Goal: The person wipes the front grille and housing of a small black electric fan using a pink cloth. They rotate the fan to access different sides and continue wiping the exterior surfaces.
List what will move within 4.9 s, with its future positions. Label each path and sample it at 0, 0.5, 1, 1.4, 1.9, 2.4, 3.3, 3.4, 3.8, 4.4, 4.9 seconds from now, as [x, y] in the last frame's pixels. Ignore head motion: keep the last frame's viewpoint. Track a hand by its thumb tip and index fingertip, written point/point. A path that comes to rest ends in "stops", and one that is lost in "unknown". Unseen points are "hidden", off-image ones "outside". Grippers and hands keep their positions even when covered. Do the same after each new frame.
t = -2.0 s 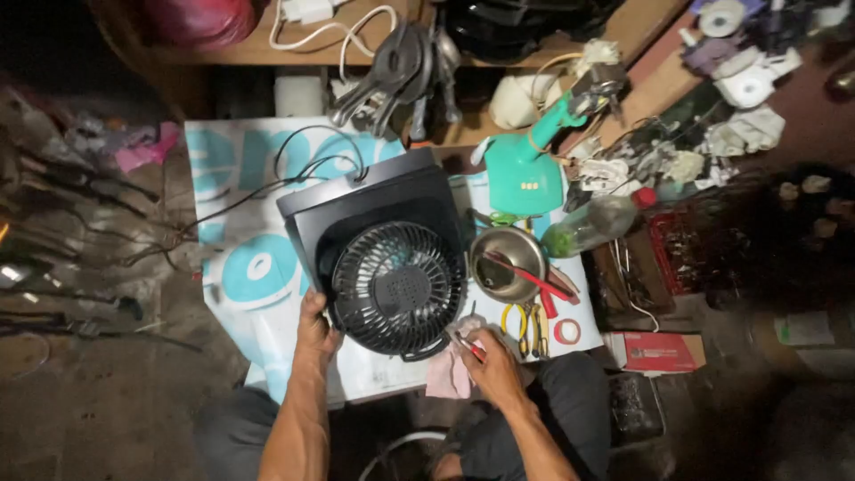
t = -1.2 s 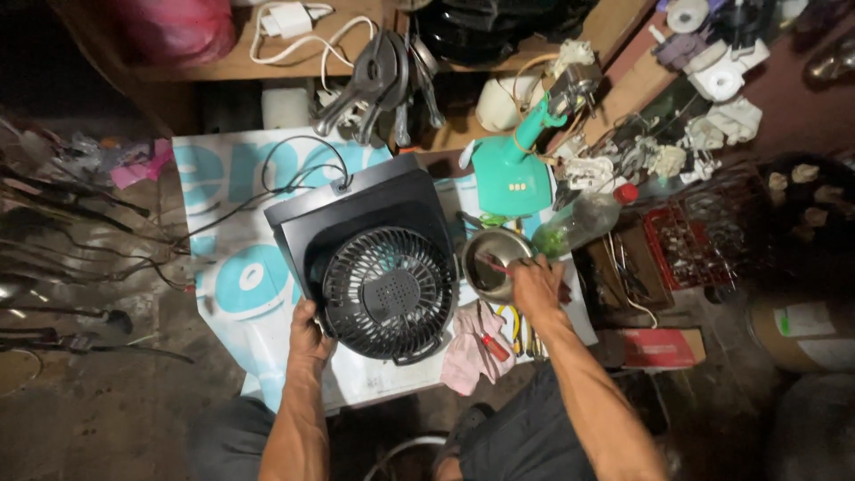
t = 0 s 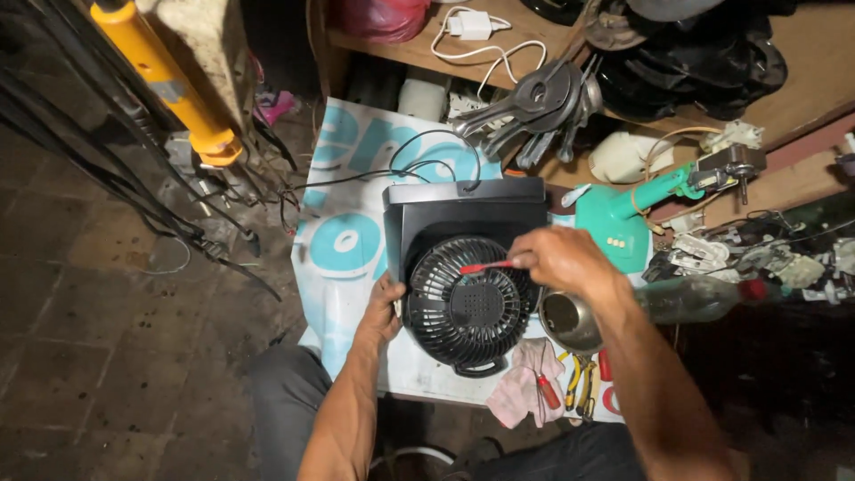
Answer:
pink cloth: [524, 386] [524, 386] [524, 386] [524, 386] [524, 386] [524, 386] [524, 386] [524, 386] [531, 380] [554, 400] [563, 466]
red toothbrush: [494, 265] [515, 262] [524, 291] [500, 271] [519, 293] [524, 324] [592, 343] stops
left hand: [409, 286]/[411, 265] [412, 281]/[414, 260] [410, 283]/[413, 260] [411, 285]/[416, 264] [412, 285]/[416, 263] [409, 287]/[419, 265] [408, 287]/[414, 266] [404, 287]/[408, 269] [410, 284]/[415, 264] [407, 282]/[395, 264] [543, 428]/[530, 351]
right hand: [519, 273]/[507, 269] [541, 262]/[528, 262] [540, 308]/[536, 294] [526, 266]/[524, 269] [535, 312]/[531, 308] [531, 352]/[527, 346] [539, 366]/[547, 369] [527, 370]/[550, 365] [534, 367]/[543, 367] [562, 384]/[564, 396] [550, 419]/[534, 426]

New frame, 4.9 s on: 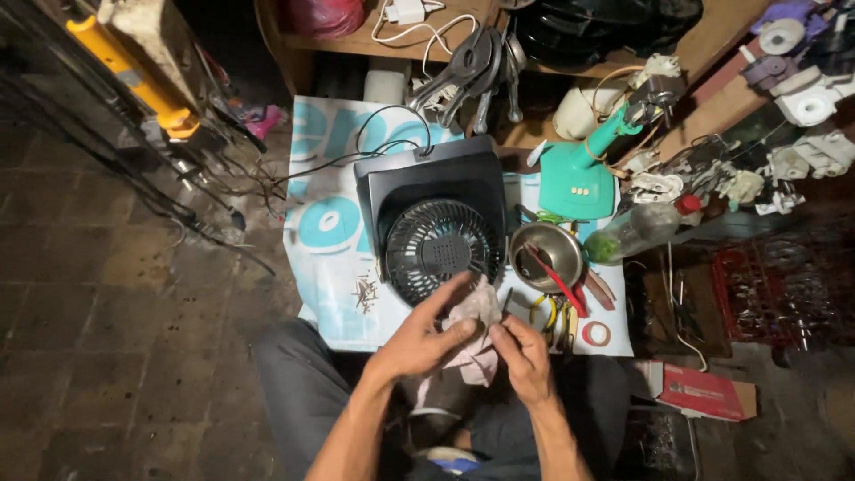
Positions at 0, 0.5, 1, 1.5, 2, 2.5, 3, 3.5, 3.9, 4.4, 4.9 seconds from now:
pink cloth: [472, 334] outside outside outside [434, 276] [464, 208] [382, 138] [381, 166] [361, 160] [346, 157] [351, 151]
small red-handled screwdriver: hidden hidden hidden hidden hidden [540, 258] [461, 202] [477, 203] hidden hidden hidden
left hand: [474, 325]/[469, 272] [489, 388]/[468, 377] [502, 407]/[485, 354] [481, 394]/[491, 396] [454, 302]/[457, 296] [416, 259]/[362, 259] [435, 270]/[370, 264] stops
right hand: [494, 327]/[483, 337] [518, 364]/[514, 338] [509, 416]/[540, 442] [498, 405]/[502, 359] [489, 328]/[486, 311] [517, 258]/[523, 260] [453, 210]/[460, 216] [465, 214]/[473, 203] [448, 212]/[450, 218] [446, 207]/[446, 211] [444, 205]/[455, 208]

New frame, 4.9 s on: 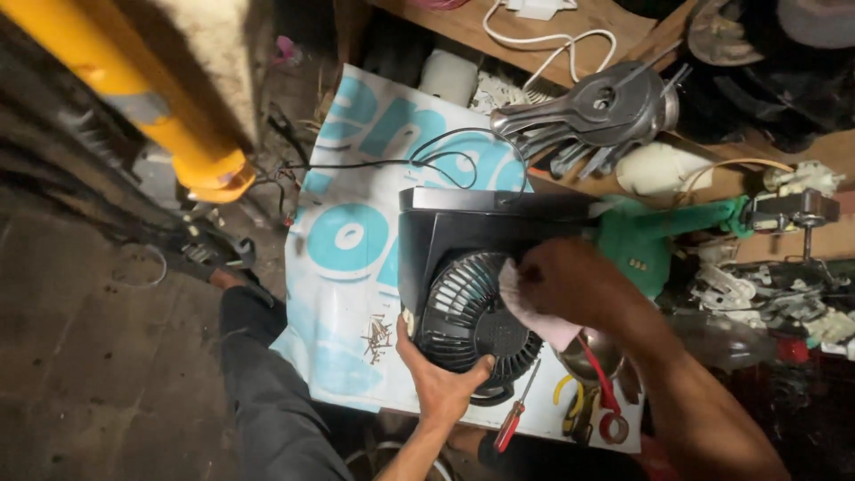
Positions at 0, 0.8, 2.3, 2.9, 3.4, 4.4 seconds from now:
pink cloth: [533, 310] [519, 316] [513, 335] [508, 338] [502, 338] [487, 330]
right hand: [531, 292]/[547, 303] [520, 294]/[536, 309] [508, 309]/[529, 326] [506, 312]/[528, 326] [507, 320]/[496, 324] [487, 322]/[499, 332]

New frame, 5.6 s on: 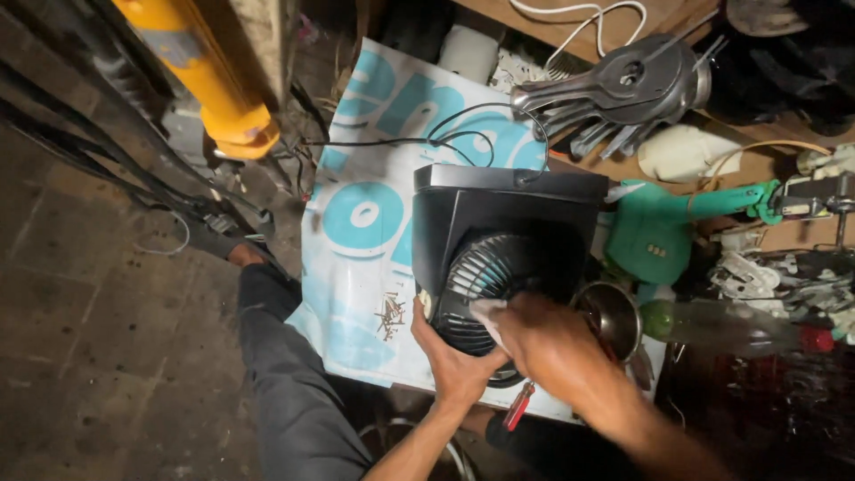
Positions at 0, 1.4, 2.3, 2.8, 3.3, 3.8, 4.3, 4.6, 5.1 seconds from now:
pink cloth: [488, 317] [516, 309] [551, 329] [535, 324] [537, 322] [530, 304] [551, 318] [550, 321] [553, 325]
small red-handled screwdriver: hidden hidden [577, 323] [543, 304] [530, 285] [547, 292] [565, 300] [558, 298] [557, 291]
right hand: [503, 332]/[476, 310] [535, 320]/[530, 313] [563, 323]/[564, 313] [539, 311]/[531, 297] [531, 295]/[517, 285] [540, 303]/[521, 287] [558, 312]/[549, 299] [564, 312]/[555, 316] [549, 304]/[552, 304]

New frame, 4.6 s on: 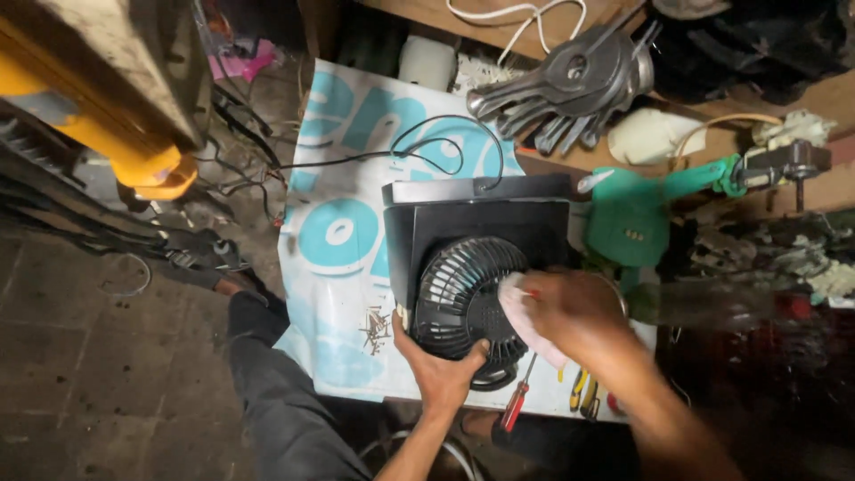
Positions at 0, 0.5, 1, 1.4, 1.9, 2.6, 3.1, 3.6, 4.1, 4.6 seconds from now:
pink cloth: [525, 318] [529, 321] [533, 326] [512, 306] [499, 332] [517, 319] [515, 309] [535, 325] [531, 321] [539, 327]
small red-handled screwdriver: [530, 294] [530, 287] [550, 309] [524, 298] [523, 294] [521, 288] [519, 288] [546, 296] [543, 297] [551, 295]
right hand: [537, 307]/[530, 312] [523, 301]/[527, 300] [536, 315]/[536, 307] [525, 305]/[506, 297] [508, 304]/[501, 313] [515, 299]/[513, 298] [517, 292]/[509, 282] [536, 305]/[535, 296] [543, 306]/[543, 299] [539, 303]/[543, 296]

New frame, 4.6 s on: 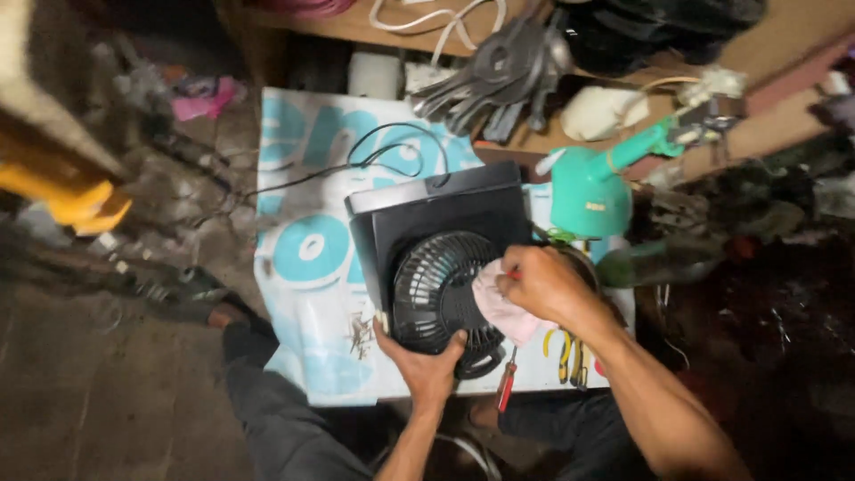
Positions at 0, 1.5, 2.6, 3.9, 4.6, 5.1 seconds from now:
pink cloth: [505, 305] [504, 303] [498, 302] [524, 331] [517, 326] [503, 307]
small red-handled screwdriver: [512, 273] [512, 280] hidden [547, 310] [520, 294] [508, 302]
right hand: [502, 282]/[505, 275] [508, 285]/[512, 278] [511, 294]/[507, 286] [528, 308]/[535, 310] [525, 302]/[527, 302] [501, 307]/[507, 300]

